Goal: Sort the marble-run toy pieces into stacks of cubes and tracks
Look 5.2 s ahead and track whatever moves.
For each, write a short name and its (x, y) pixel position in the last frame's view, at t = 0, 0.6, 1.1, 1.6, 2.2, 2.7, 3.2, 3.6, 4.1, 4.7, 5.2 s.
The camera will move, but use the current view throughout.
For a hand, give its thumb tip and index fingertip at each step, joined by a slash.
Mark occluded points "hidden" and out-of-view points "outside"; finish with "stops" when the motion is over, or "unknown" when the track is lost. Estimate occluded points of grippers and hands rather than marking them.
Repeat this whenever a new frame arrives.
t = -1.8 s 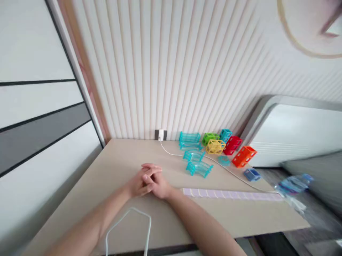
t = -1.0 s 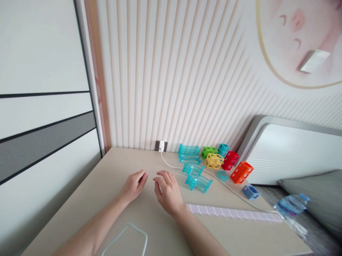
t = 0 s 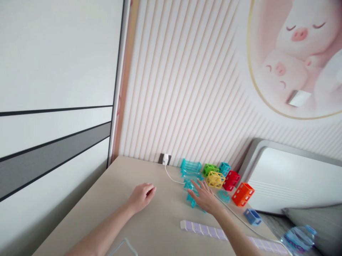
teal curved track: (192, 201) (176, 196) (161, 212) (182, 210) stops
teal curved track: (191, 198) (175, 193) (160, 208) (160, 200) stops
teal curved track: hidden (172, 189) (151, 193) (152, 194) (149, 187) (140, 186) stops
teal track piece: (191, 175) (191, 175) (191, 175) (190, 175) (153, 172) (121, 159) (130, 166) (129, 169) (130, 170) stops
teal track piece: (191, 172) (191, 172) (191, 172) (189, 172) (156, 167) (144, 162) (149, 172) stops
teal curved track: (191, 184) (191, 184) (191, 184) (191, 184) (191, 184) (191, 184) (191, 184) (193, 189) (187, 184) (166, 184) (179, 189)
left hand: (154, 187)/(149, 197) (154, 187)/(149, 196) (151, 184)/(155, 177) (158, 204)/(161, 193) (153, 184)/(154, 175) (127, 164)/(127, 164) (127, 172)/(122, 173) (126, 175)/(122, 175) (130, 174)/(124, 175) stops
right hand: (189, 190)/(191, 180) (171, 195)/(173, 183) (155, 184)/(150, 178) (191, 179)/(191, 174) (160, 173)/(158, 174) (148, 164)/(145, 165) (158, 176)/(156, 176) (195, 194)/(193, 184) (192, 190)/(188, 187) (168, 181)/(166, 179) (180, 181)/(176, 176)

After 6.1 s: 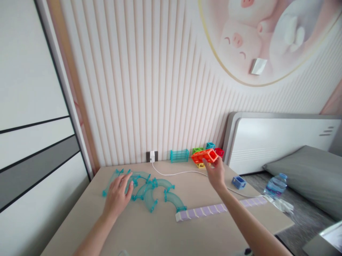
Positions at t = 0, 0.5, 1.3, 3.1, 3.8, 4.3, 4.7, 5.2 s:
orange cube block: (197, 158) (136, 190) (100, 184) (98, 187) stops
long orange cube block: (205, 156) (146, 185) (136, 207) (136, 216) (138, 211) stops
orange cube block: (212, 156) (155, 180) (144, 206) (138, 168) stops
yellow cube block: (200, 162) (200, 162) (200, 162) (200, 162) (193, 161) (192, 158) (149, 175) (130, 185)
yellow cube block: (206, 162) (206, 162) (206, 162) (206, 162) hidden hidden (159, 172) (142, 182)
yellow cube block: (200, 157) (200, 157) (200, 157) (200, 157) (194, 156) (193, 153) (148, 164) (131, 172)
yellow cube block: (207, 157) (207, 157) (207, 157) (207, 157) hidden hidden (157, 161) (140, 169)
left hand: (130, 181)/(131, 174) (138, 193)/(139, 180) (102, 181)/(101, 179) (141, 212)/(145, 209) (143, 221)/(149, 201) (138, 199)/(144, 186) (137, 190)/(131, 175) (135, 189)/(134, 177)
right hand: (204, 159)/(209, 156) (146, 189)/(151, 179) (138, 215)/(141, 200) (166, 156)/(164, 155) (197, 160)/(200, 157) (194, 157)/(197, 152) (160, 164)/(159, 165) (140, 172)/(139, 173)

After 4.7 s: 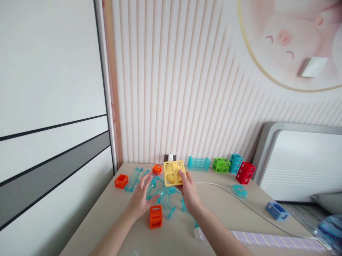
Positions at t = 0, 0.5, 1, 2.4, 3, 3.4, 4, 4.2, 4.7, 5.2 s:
yellow cube block: (169, 180) (151, 186) (149, 184) (144, 178) (142, 179) (142, 179) (142, 181) (143, 185) (142, 188) (142, 189)
yellow cube block: (180, 178) (162, 186) (161, 183) (162, 176) (164, 188) (164, 186) (161, 184) (161, 182) (162, 183) (159, 186)
yellow cube block: (168, 168) (151, 173) (150, 171) (142, 167) (143, 171) (144, 170) (144, 172) (142, 173) (143, 173) (145, 173)
yellow cube block: (178, 166) (162, 172) (161, 170) (161, 165) (158, 177) (158, 174) (159, 171) (159, 170) (159, 171) (154, 171)
left hand: (156, 192)/(152, 176) (154, 191)/(154, 179) (148, 186)/(152, 178) (146, 179)/(145, 172) (145, 180)/(143, 173) (145, 182)/(143, 174) (144, 182)/(144, 174) (145, 183)/(145, 175) (142, 187)/(147, 176) (142, 187)/(147, 181)
right hand: (181, 170)/(178, 171) (160, 174)/(159, 175) (158, 174)/(160, 170) (159, 170)/(162, 166) (155, 177)/(157, 170) (157, 174)/(159, 169) (158, 170)/(157, 170) (158, 170)/(157, 170) (159, 169)/(158, 171) (155, 173)/(158, 166)

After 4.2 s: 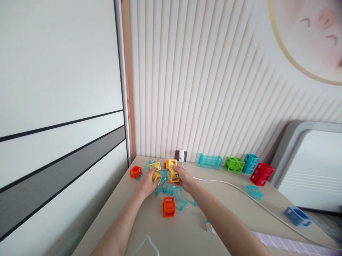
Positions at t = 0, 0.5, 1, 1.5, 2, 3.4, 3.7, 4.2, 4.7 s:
teal straight track: (211, 161) (211, 161) (211, 161) (211, 161) (211, 161) (207, 164) (207, 165) (204, 160) (167, 161)
left hand: (157, 176)/(157, 168) (155, 179)/(159, 170) (155, 179)/(160, 174) (156, 179)/(159, 175) (157, 176)/(158, 176) (158, 177)/(158, 177) (158, 177)/(158, 178) (158, 177)/(158, 177) (154, 171)/(155, 162)
right hand: (170, 165)/(169, 165) (171, 164)/(170, 166) (167, 167)/(169, 161) (179, 166)/(176, 163) (211, 167)/(205, 156) (206, 170)/(205, 165) (207, 171)/(206, 167) (207, 166)/(206, 160) (172, 169)/(170, 160)

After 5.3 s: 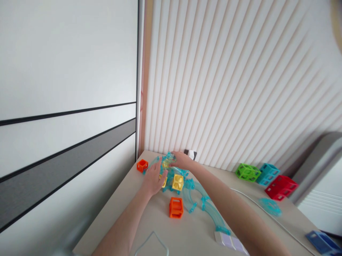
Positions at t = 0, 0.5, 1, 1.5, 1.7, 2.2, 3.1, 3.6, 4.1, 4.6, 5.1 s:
teal straight track: (168, 158) (171, 155) (170, 154) (170, 150) (170, 150) (171, 151) (170, 156) stops
teal round piece: (270, 207) (270, 207) (270, 207) (270, 207) (270, 207) (270, 207) (270, 207) (270, 207) (270, 207) (268, 203) (197, 191)
left hand: (165, 170)/(163, 157) (165, 173)/(164, 159) (165, 175)/(167, 168) (165, 175)/(167, 167) (166, 175)/(168, 166) (166, 174)/(169, 173) (166, 174)/(169, 174) (166, 174)/(169, 172) (167, 175)/(170, 171) (166, 174)/(168, 169) (164, 174)/(166, 169)
right hand: (169, 166)/(170, 154) (172, 158)/(174, 151) (171, 156)/(171, 147) (170, 152)/(170, 144) (171, 151)/(170, 142) (171, 150)/(175, 146) (172, 156)/(173, 150) (174, 155)/(175, 151) (238, 187)/(234, 183) (268, 206)/(269, 196) (196, 197)/(194, 180)

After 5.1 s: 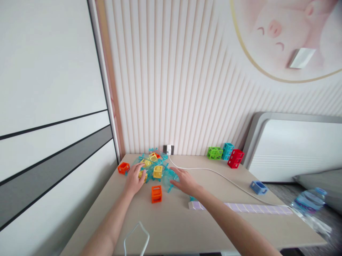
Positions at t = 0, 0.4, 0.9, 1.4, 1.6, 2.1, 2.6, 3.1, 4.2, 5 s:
blue cube block: (259, 188) (259, 188) (259, 188) (241, 177) (191, 182) (140, 197) (124, 193) (133, 197) (131, 207) (128, 196)
purple striped strip: (242, 208) (242, 208) (242, 208) (242, 208) (242, 208) (242, 208) (242, 208) (242, 208) (240, 209) (234, 190)
yellow cube block: (142, 174) (141, 177) (142, 178) (144, 178) (141, 183) stops
teal round piece: (172, 176) (167, 169) (170, 173) stops
left hand: (144, 170)/(145, 166) (143, 170)/(145, 166) (146, 173)/(147, 169) (146, 172)/(148, 165) (155, 183)/(158, 170) (134, 203)/(139, 191) (122, 196)/(125, 184) (128, 202)/(141, 191) (122, 212)/(141, 189) (129, 183)/(136, 169)
right hand: (171, 181)/(169, 168) (164, 167)/(167, 156) (220, 173)/(217, 166) (240, 179)/(238, 171) (193, 186)/(190, 173) (174, 207)/(166, 198) (217, 206)/(215, 198) (216, 205)/(215, 201) (216, 210)/(213, 203) (204, 190)/(199, 183)

